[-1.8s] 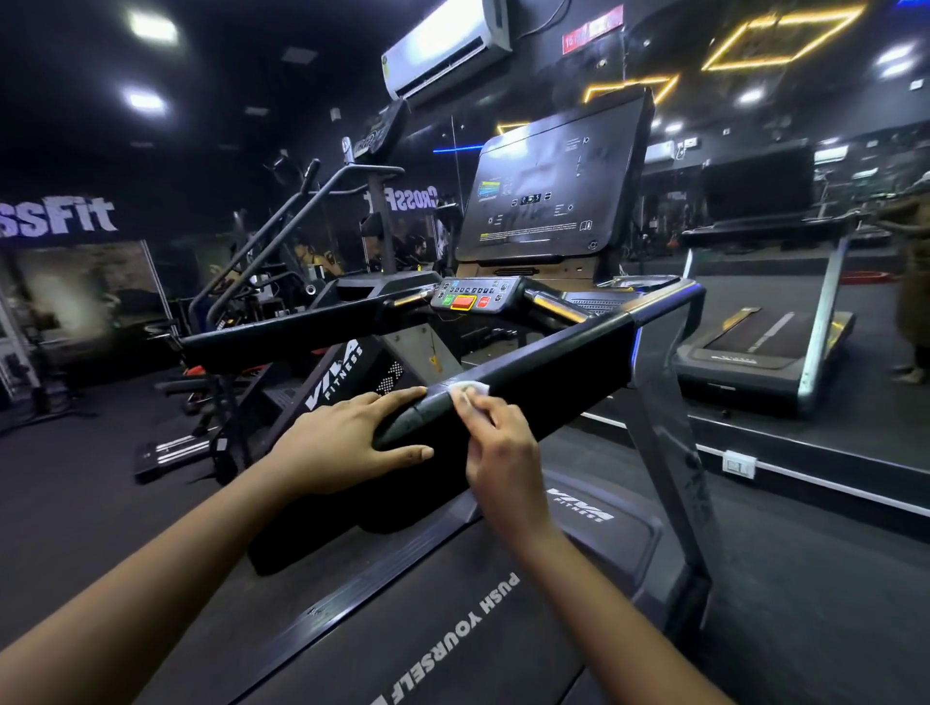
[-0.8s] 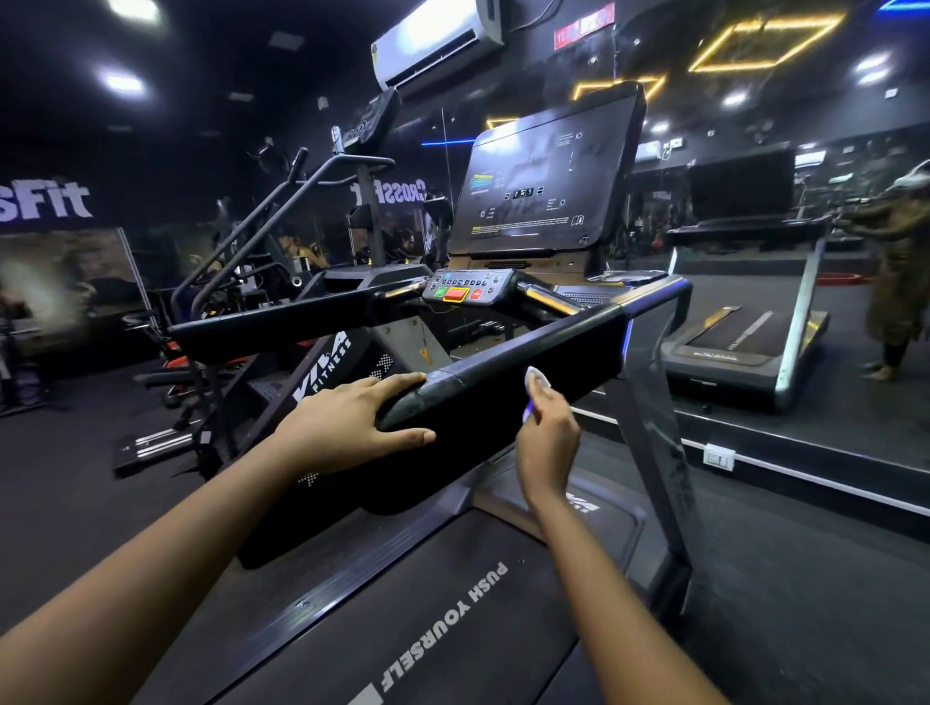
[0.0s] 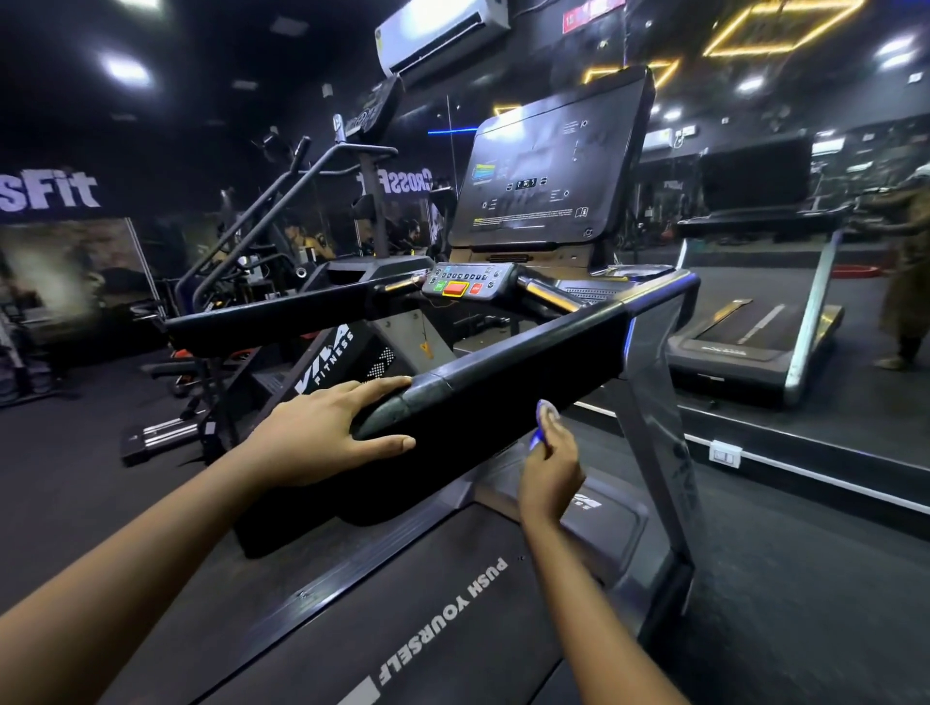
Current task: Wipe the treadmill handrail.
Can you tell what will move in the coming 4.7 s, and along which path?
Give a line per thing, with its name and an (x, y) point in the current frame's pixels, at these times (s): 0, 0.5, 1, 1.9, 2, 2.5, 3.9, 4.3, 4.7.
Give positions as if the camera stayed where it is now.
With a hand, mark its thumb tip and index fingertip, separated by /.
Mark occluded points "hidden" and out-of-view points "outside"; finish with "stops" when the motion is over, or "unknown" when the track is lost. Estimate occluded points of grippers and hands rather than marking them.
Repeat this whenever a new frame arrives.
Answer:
small white wipe: (545, 414) (519, 414) (461, 403) (356, 433) (402, 431) (428, 484) (444, 432) (534, 363) (443, 402)
left hand: (414, 447)/(420, 370) (409, 445)/(415, 369) (416, 433)/(415, 369) (331, 505)/(371, 392) (345, 504)/(370, 392) (356, 481)/(369, 395) (397, 409)/(411, 373) stops
right hand: (541, 449)/(541, 410) (527, 443)/(522, 402) (456, 446)/(455, 396) (374, 475)/(349, 426) (420, 469)/(400, 422) (420, 532)/(424, 476) (431, 474)/(433, 427) (535, 387)/(533, 357) (438, 453)/(435, 400)

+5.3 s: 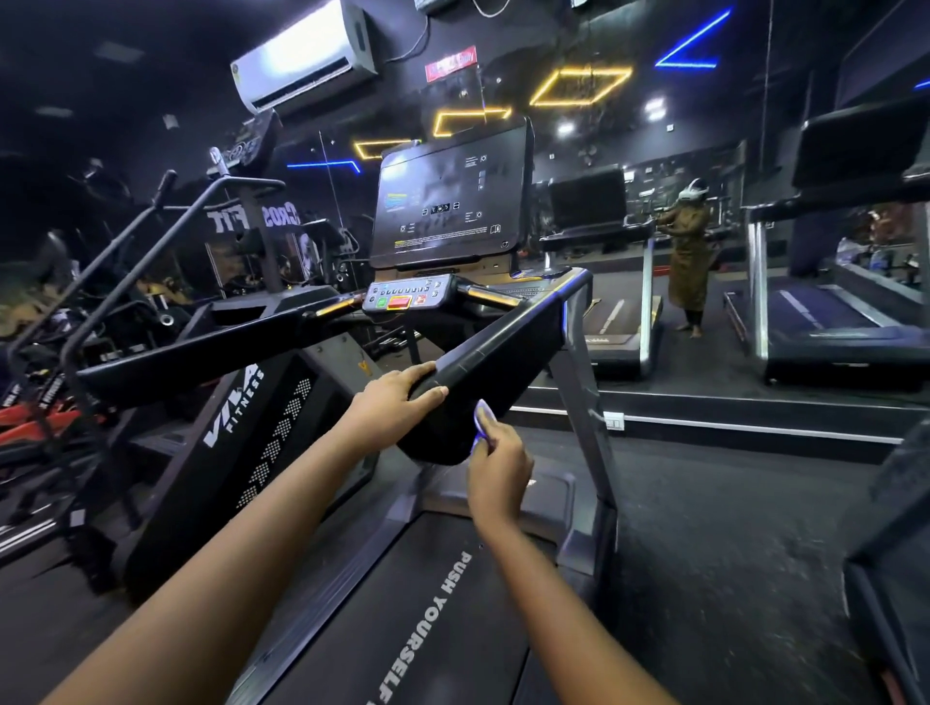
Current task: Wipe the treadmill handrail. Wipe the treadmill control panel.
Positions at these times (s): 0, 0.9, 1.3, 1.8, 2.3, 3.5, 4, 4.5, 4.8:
small white wipe: (482, 416) (429, 455) outside outside (137, 665) (363, 259) (387, 220) (386, 196) (384, 218)
left hand: (444, 385)/(435, 358) (370, 444)/(359, 410) outside outside outside (327, 288)/(334, 283) (365, 243)/(360, 234) (374, 229)/(370, 222) (369, 230)/(371, 224)
right hand: (482, 444)/(475, 409) (442, 462)/(425, 429) outside/(372, 692) outside (145, 654)/(138, 654) (367, 259)/(365, 254) (390, 222)/(389, 218) (392, 200)/(388, 195) (387, 227)/(383, 225)

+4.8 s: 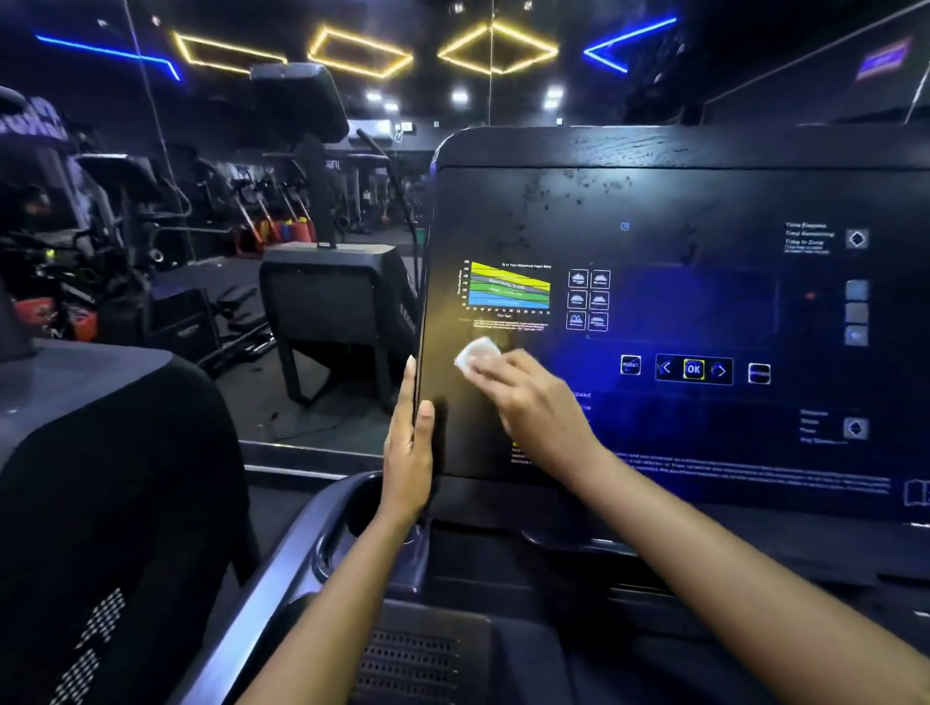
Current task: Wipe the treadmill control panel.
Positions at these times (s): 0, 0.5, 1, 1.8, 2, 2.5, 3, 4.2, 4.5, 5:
small white wipe: (477, 355) (519, 338) (484, 265) (451, 315) (501, 170) (490, 327) (475, 227) (565, 338) (556, 161) (558, 214)
left hand: (430, 398)/(414, 357) (430, 399)/(413, 358) (424, 296)/(416, 265) (412, 280)/(414, 246) (419, 278)/(414, 247) (427, 275)/(414, 249) (427, 282)/(418, 252) (423, 288)/(418, 253) (424, 286)/(417, 251) (434, 283)/(419, 254)
right hand: (497, 394)/(466, 375) (548, 377)/(512, 344) (506, 284)/(478, 261) (473, 329)/(454, 318) (522, 194)/(499, 185) (510, 353)/(483, 333) (499, 262)/(472, 247) (593, 345)/(561, 321) (585, 190)/(551, 178) (585, 230)/(554, 218)

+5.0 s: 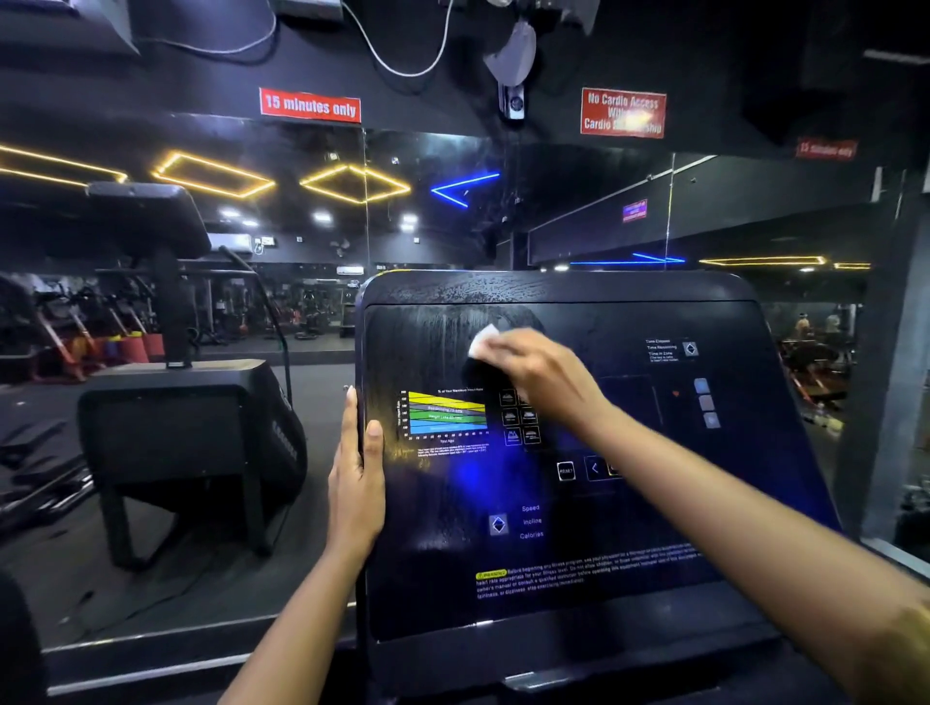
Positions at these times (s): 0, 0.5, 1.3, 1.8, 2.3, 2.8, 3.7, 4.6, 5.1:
small white wipe: (484, 343) (510, 446) (485, 282) (415, 291) (394, 508) (471, 519) (477, 628) (626, 645) (604, 650)
left hand: (376, 418)/(350, 387) (373, 422)/(348, 387) (374, 428)/(350, 386) (373, 426)/(351, 384) (372, 468)/(360, 424) (379, 508)/(353, 453) (454, 584)/(431, 513) (485, 608)/(473, 539) (532, 604)/(519, 535)
right hand: (510, 356)/(480, 346) (527, 465)/(500, 448) (499, 303)/(474, 284) (418, 314)/(406, 297) (418, 542)/(395, 527) (503, 547)/(466, 531) (503, 671)/(473, 646) (677, 688)/(622, 650) (640, 679)/(595, 660)

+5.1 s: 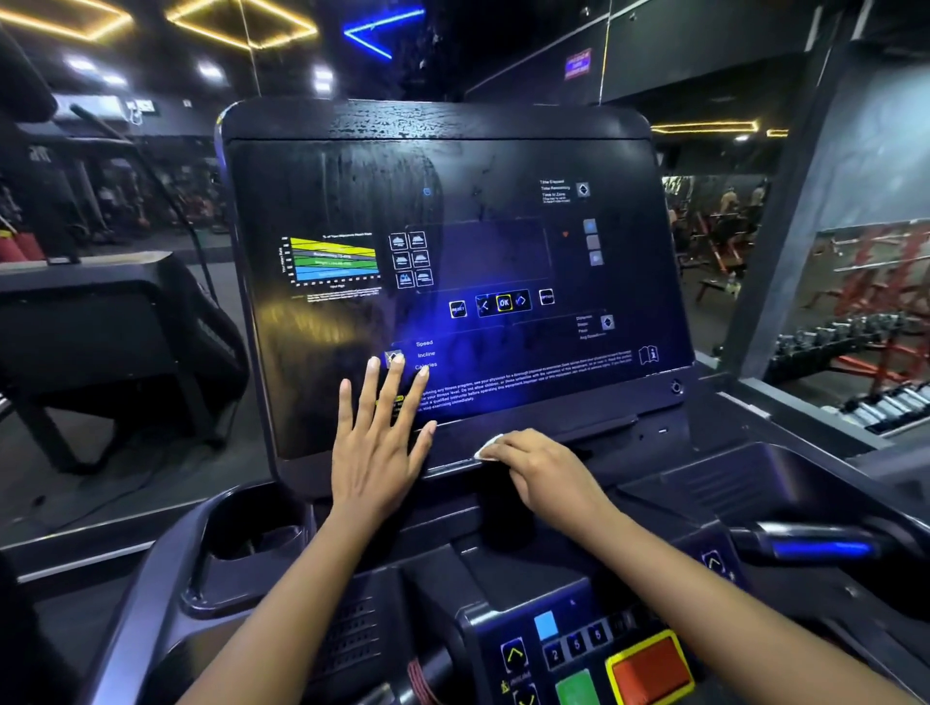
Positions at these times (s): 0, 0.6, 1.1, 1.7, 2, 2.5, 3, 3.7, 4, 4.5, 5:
small white wipe: (488, 446) (599, 396) (500, 419) (451, 339) (406, 296) (428, 256) (465, 404) (486, 401) (467, 232) (460, 249) (461, 144)
left hand: (427, 419)/(415, 366) (432, 416)/(417, 369) (431, 414)/(416, 367) (381, 381)/(352, 334) (383, 375)/(346, 335) (383, 374)/(349, 333) (385, 371)/(350, 332) (433, 327)/(397, 291) stops
right hand: (513, 461)/(482, 455) (605, 422)/(592, 396) (531, 437)/(509, 412) (466, 346)/(439, 327) (422, 322)/(399, 304) (443, 277)/(421, 270) (489, 407)/(461, 405) (506, 411)/(479, 408) (484, 245)/(461, 247) (479, 259)/(455, 255) (488, 173)/(460, 156)

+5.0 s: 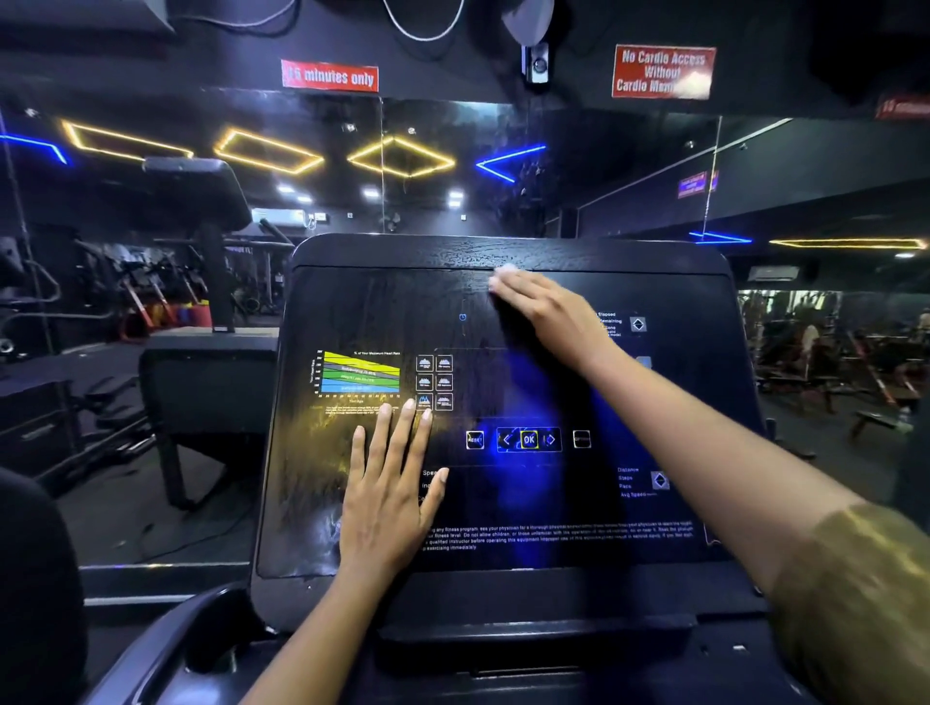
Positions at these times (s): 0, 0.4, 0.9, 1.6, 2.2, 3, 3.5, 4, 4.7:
small white wipe: (503, 275) (514, 465) (502, 310) (541, 351) (549, 559) (572, 564) (707, 575) (628, 559) (567, 428)
left hand: (439, 458)/(416, 414) (439, 458)/(416, 414) (439, 459)/(416, 413) (437, 464)/(416, 411) (446, 473)/(432, 418) (534, 464)/(509, 415) stops
right hand: (526, 303)/(503, 285) (540, 499)/(507, 477) (511, 328)/(510, 331) (561, 364)/(540, 356) (575, 582)/(541, 559) (598, 576)/(567, 568) (733, 580)/(686, 571) (654, 570)/(617, 565) (586, 447)/(563, 437)

